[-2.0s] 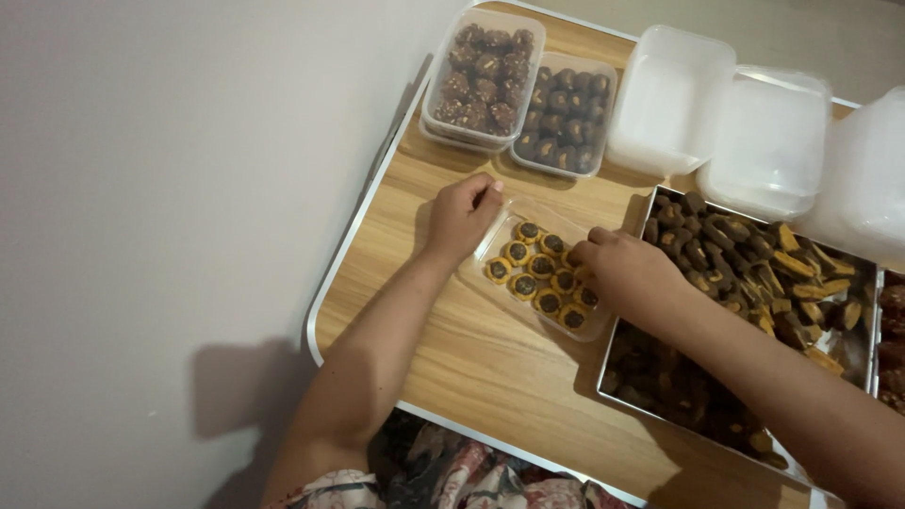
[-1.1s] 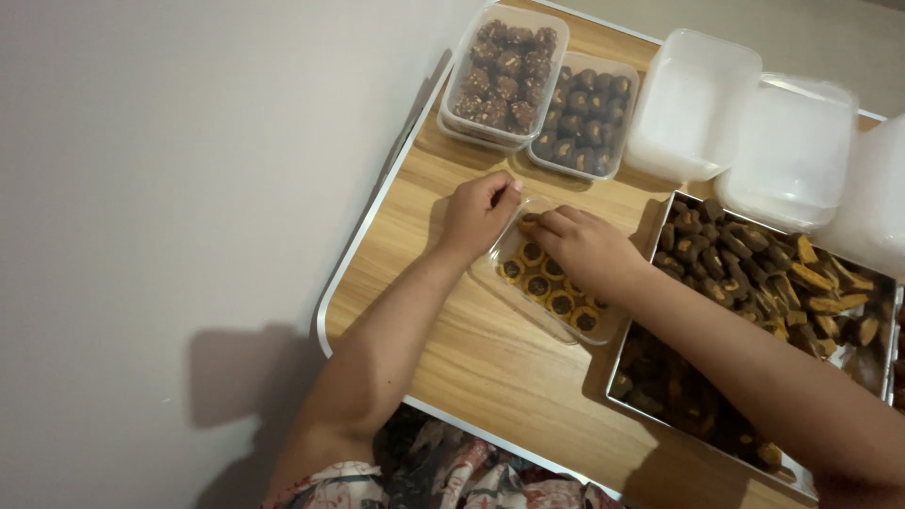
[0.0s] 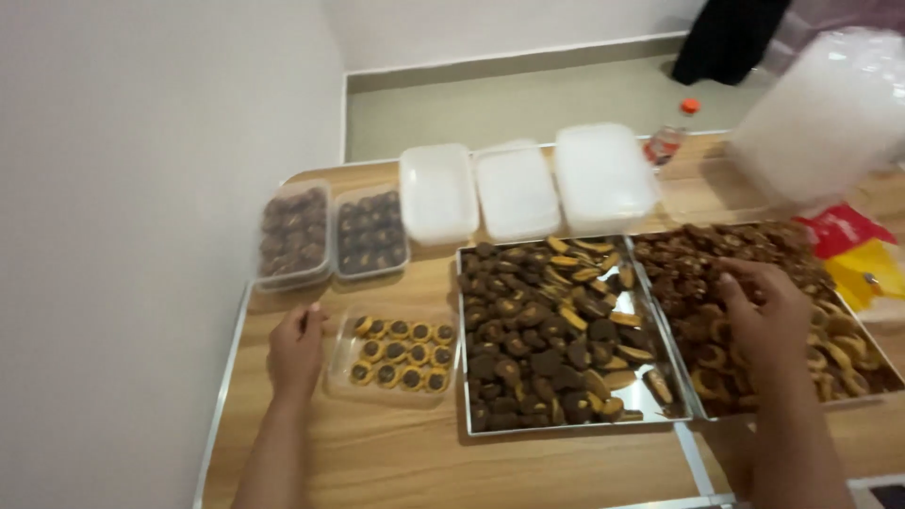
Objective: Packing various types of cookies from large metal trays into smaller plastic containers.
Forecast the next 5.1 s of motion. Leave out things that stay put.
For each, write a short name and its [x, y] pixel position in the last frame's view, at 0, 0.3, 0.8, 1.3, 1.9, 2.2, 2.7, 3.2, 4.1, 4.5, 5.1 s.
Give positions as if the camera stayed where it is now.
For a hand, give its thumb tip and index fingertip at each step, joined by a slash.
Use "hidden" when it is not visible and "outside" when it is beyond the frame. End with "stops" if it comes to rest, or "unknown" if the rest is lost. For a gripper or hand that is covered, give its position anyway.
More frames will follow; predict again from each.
left hand: [316, 307]/[324, 318] [316, 309]/[321, 323] [322, 308]/[327, 317] [328, 309]/[337, 323] stops
right hand: [727, 277]/[723, 263] [733, 276]/[729, 268] [734, 276]/[731, 267] [737, 276]/[732, 269] [738, 275]/[731, 268] [737, 275]/[729, 267] [703, 286]/[715, 253] [682, 296]/[693, 256] [663, 310]/[666, 270] [663, 310]/[666, 271] [672, 308]/[662, 277]

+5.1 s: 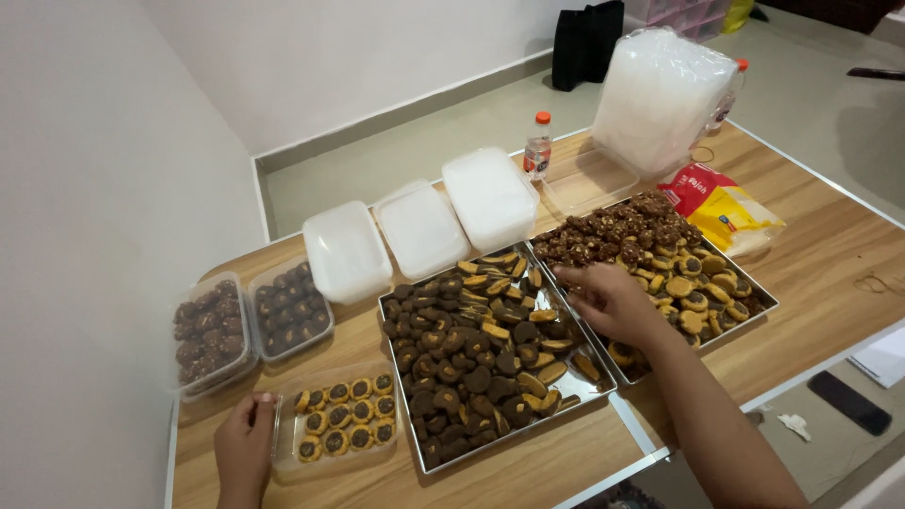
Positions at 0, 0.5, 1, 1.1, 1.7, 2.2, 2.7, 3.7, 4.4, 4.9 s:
right hand: [572, 299]/[555, 274] [558, 319]/[546, 301] [557, 325]/[557, 330] [554, 329]/[561, 334] [606, 259]/[615, 222] [589, 275]/[612, 233] [639, 243]/[683, 218] [568, 289]/[579, 239] [578, 281]/[589, 244] [602, 262]/[607, 244]

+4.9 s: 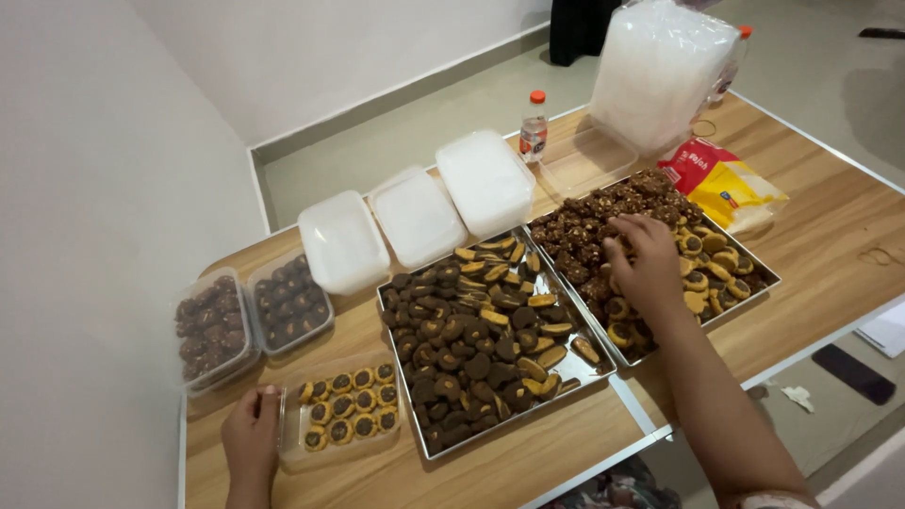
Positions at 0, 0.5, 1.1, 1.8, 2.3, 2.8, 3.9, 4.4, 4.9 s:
round yellow cookie with chocolate center: hidden hidden hidden hidden [659, 301] [554, 284] [318, 405] [311, 413] [311, 413]
right hand: [607, 240]/[611, 222] [655, 284]/[657, 270] [658, 311]/[662, 284] [656, 306]/[661, 276] [653, 306]/[659, 290] [563, 297]/[569, 270] [335, 416]/[323, 395] [334, 395]/[322, 389] [508, 289]/[498, 275]

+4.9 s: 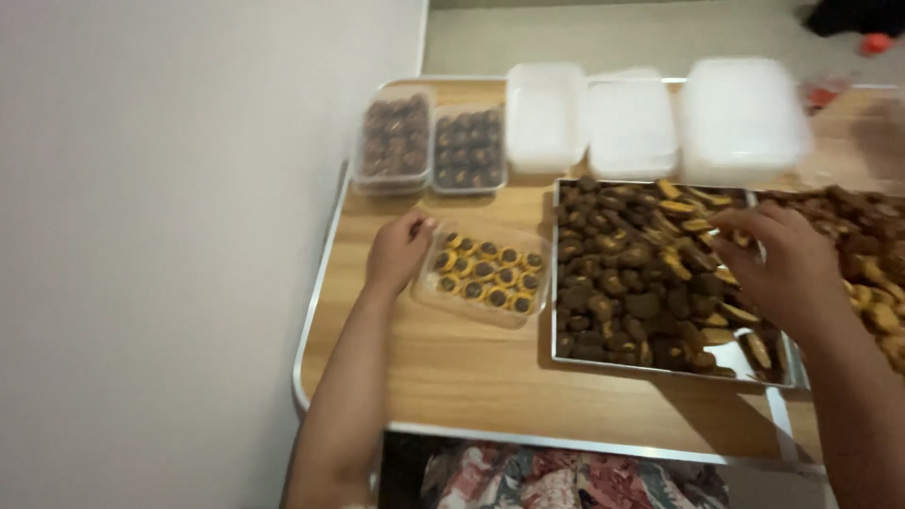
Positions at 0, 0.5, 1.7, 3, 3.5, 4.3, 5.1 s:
right hand: [718, 246]/[715, 225] outside outside [894, 318]/[898, 311] [881, 316]/[893, 311] [886, 320]/[890, 313] [896, 319]/[891, 313]

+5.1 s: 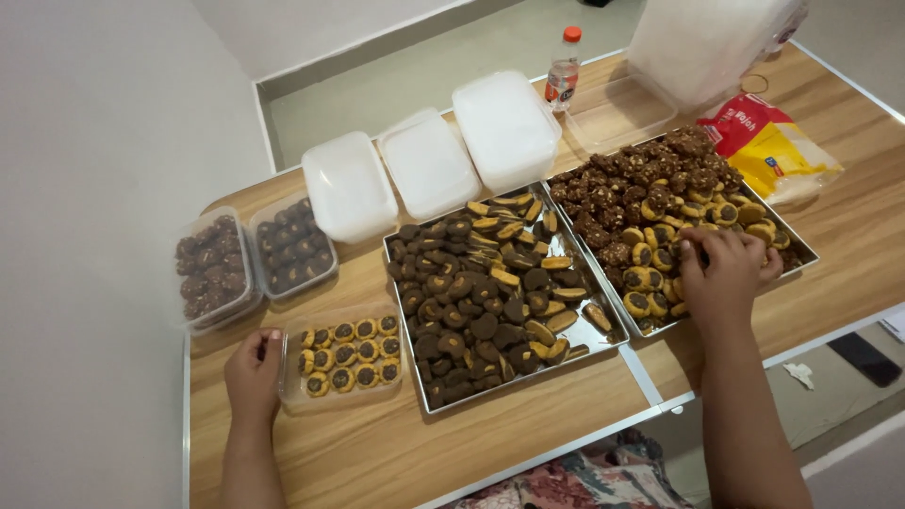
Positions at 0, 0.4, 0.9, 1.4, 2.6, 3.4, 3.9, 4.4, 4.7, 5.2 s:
round yellow cookie with chocolate center: hidden hidden hidden [703, 230] [706, 224] [714, 215] [701, 196] [713, 197] stops
right hand: [686, 242]/[683, 238] [675, 247]/[683, 233] [680, 243]/[687, 232] [722, 234]/[717, 226] [705, 239]/[703, 215] [726, 209]/[728, 199] [699, 205]/[709, 185] [699, 214]/[724, 183] [707, 210]/[730, 183] [706, 211]/[732, 184]

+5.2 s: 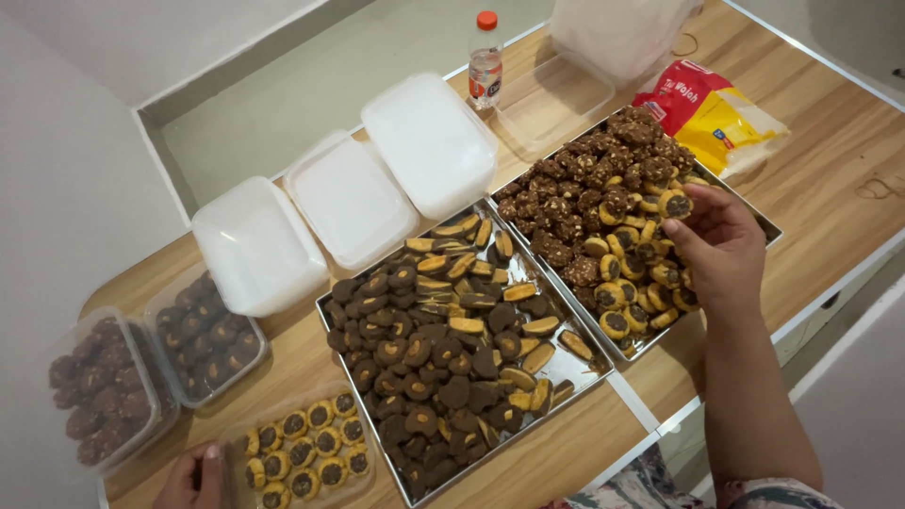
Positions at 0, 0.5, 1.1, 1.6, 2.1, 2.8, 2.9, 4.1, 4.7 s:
round yellow cookie with chocolate center: [674, 205] [673, 206] [610, 230] [428, 344] [309, 456] [272, 486] [273, 483] [269, 489] [268, 489]
left hand: [214, 446]/[220, 446] [215, 448]/[223, 448] [218, 451]/[233, 449] [223, 453]/[235, 454] [212, 457]/[222, 448] [204, 463]/[214, 454] stops
right hand: [664, 223]/[686, 190] [662, 223]/[685, 193] [610, 254]/[618, 217] [446, 362]/[421, 334] [329, 462]/[293, 450] [292, 499]/[265, 482] [292, 498]/[265, 478] [296, 491]/[276, 478] [292, 490]/[278, 488]

